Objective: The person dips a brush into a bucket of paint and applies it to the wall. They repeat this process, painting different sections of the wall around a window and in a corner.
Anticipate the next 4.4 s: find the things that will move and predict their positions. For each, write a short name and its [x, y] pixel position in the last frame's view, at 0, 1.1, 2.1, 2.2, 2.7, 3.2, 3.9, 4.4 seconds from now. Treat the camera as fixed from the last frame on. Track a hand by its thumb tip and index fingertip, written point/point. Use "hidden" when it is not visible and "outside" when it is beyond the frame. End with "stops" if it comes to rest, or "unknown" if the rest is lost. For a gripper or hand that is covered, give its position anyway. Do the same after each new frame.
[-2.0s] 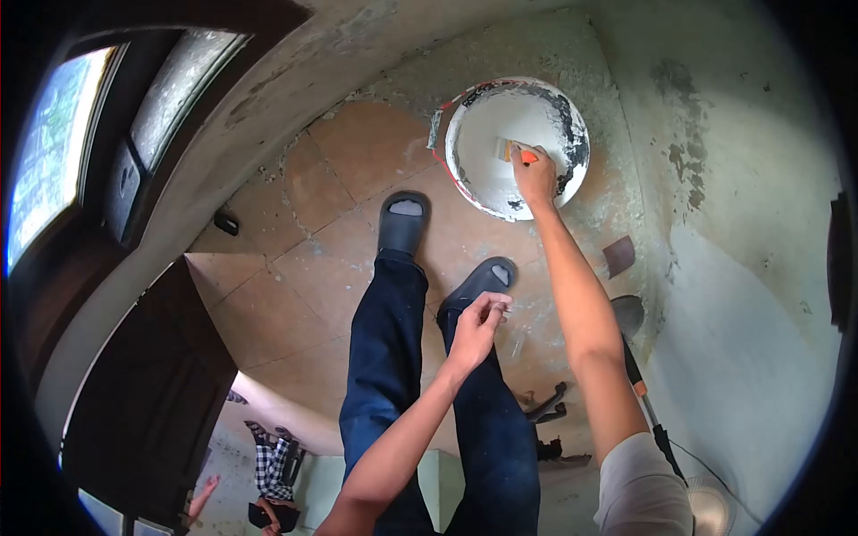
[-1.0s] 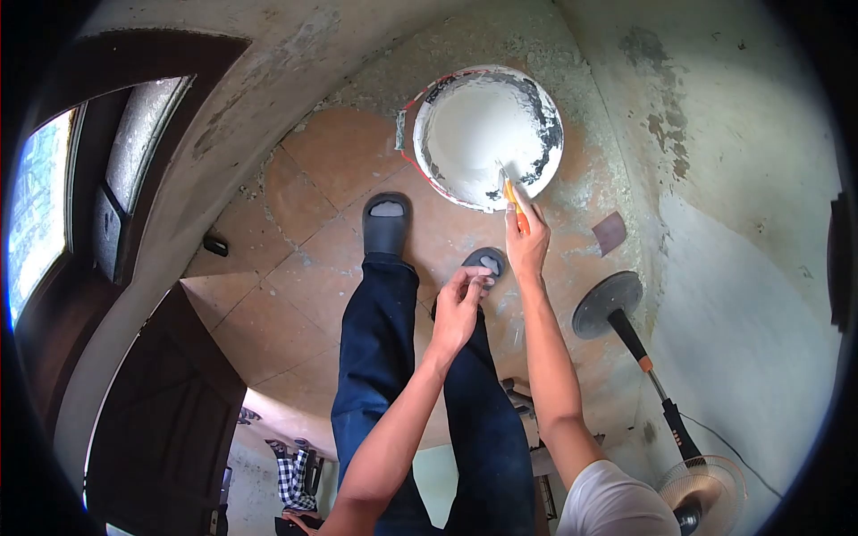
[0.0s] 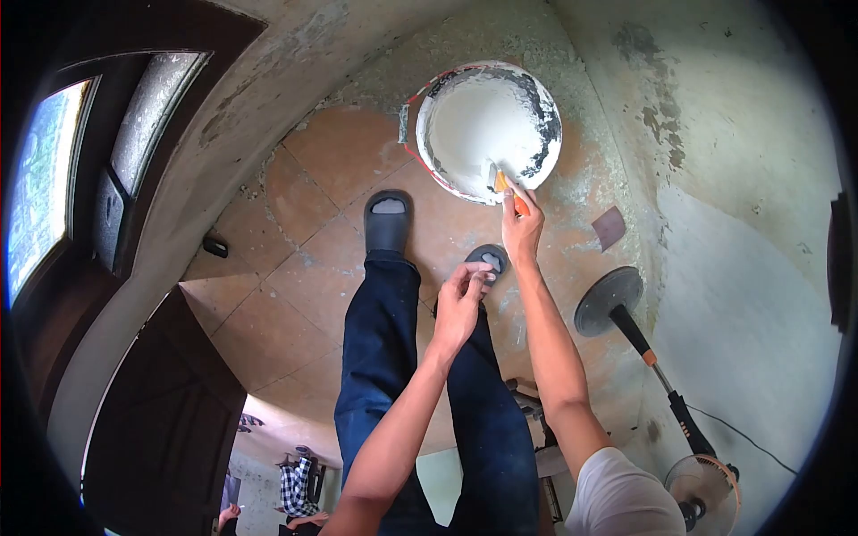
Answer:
paintbrush with orange handle: [503, 184] [494, 185] [511, 179] [509, 185] [557, 215] [804, 370] hidden hidden
right hand: [507, 192]/[508, 176] [501, 192]/[501, 183] [527, 191]/[520, 181] [520, 190]/[516, 178] [583, 220]/[564, 229] [793, 364]/[780, 425] unknown

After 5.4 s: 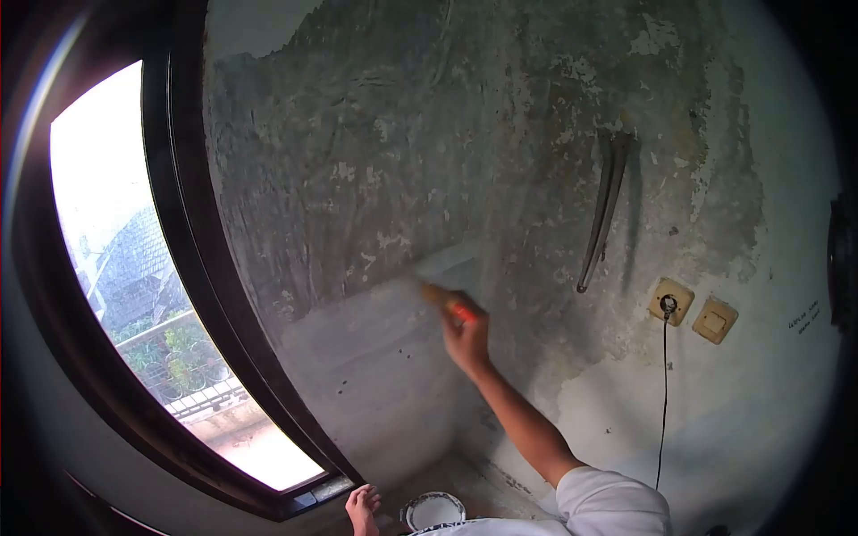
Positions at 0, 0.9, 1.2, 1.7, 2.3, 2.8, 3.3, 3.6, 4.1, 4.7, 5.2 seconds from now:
paintbrush with orange handle: [441, 299] [485, 274] [291, 348] [355, 318] [300, 348] [284, 356] [271, 365] [275, 364] [289, 388] [278, 380] [289, 377]
left hand: [362, 489]/[368, 485] [349, 492]/[355, 487] [334, 500]/[340, 494] [328, 503]/[335, 498] [320, 500]/[327, 494] [323, 498]/[330, 493] [320, 502]/[328, 497] [318, 502]/[326, 497] [317, 502]/[324, 498] [319, 506]/[326, 501] [320, 508]/[327, 504]
right hand: [444, 304]/[443, 293] [482, 273]/[483, 274] [296, 358]/[296, 339] [348, 322]/[349, 303] [304, 355]/[301, 336] [286, 361]/[278, 346] [278, 370]/[271, 361] [281, 374]/[272, 360] [296, 397]/[287, 385] [286, 388]/[278, 377] [293, 386]/[285, 377]

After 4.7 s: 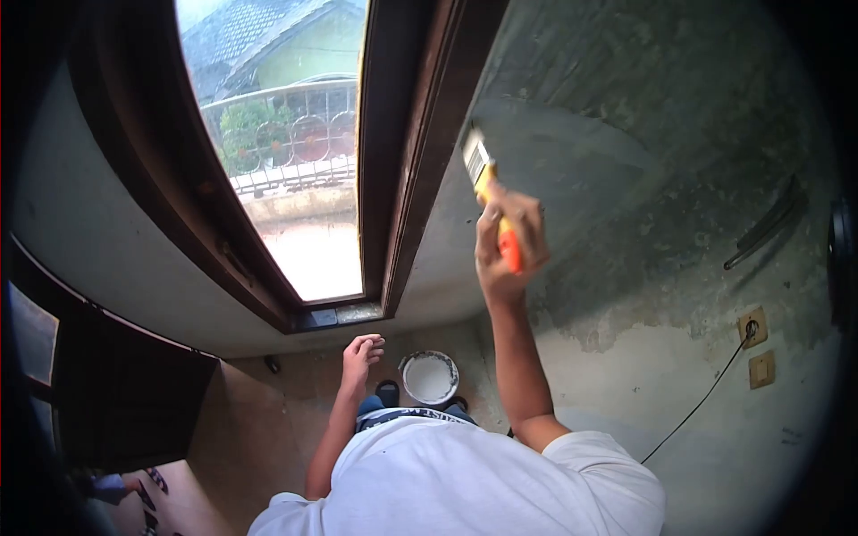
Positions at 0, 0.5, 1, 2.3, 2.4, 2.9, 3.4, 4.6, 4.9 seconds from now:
paintbrush with orange handle: [488, 188] [510, 190] [453, 255] [662, 200] [637, 180] [671, 191] [699, 191] [669, 182] [643, 169]
left hand: [370, 339]/[378, 336] [368, 342]/[377, 339] [367, 343]/[375, 339] [383, 339]/[391, 337] [379, 343]/[387, 339] [422, 334]/[427, 331] [442, 329]/[448, 327] [448, 328]/[454, 327] [449, 330]/[455, 329]
right hand: [491, 202]/[494, 184] [506, 203]/[505, 188] [456, 264]/[454, 251] [665, 203]/[666, 200] [631, 184]/[636, 181] [670, 193]/[670, 189] [696, 188]/[704, 181] [668, 183]/[674, 171] [639, 167]/[645, 160]

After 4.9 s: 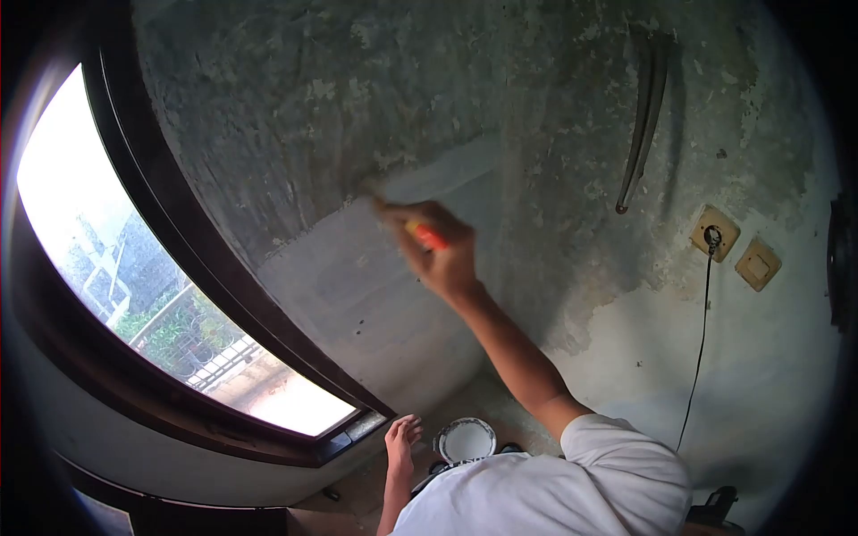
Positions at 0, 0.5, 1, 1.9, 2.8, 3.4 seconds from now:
paintbrush with orange handle: [402, 221] [356, 240] [520, 165] [338, 233] [263, 301] [279, 294]
left hand: [405, 420]/[413, 416] [382, 434]/[389, 429] [374, 438]/[382, 432] [363, 451]/[370, 445] [348, 453]/[355, 446] [352, 451]/[360, 446]
right hand: [400, 221]/[395, 213] [351, 242]/[347, 232] [510, 160]/[519, 155] [340, 243]/[333, 231] [259, 302]/[253, 296] [274, 293]/[267, 289]

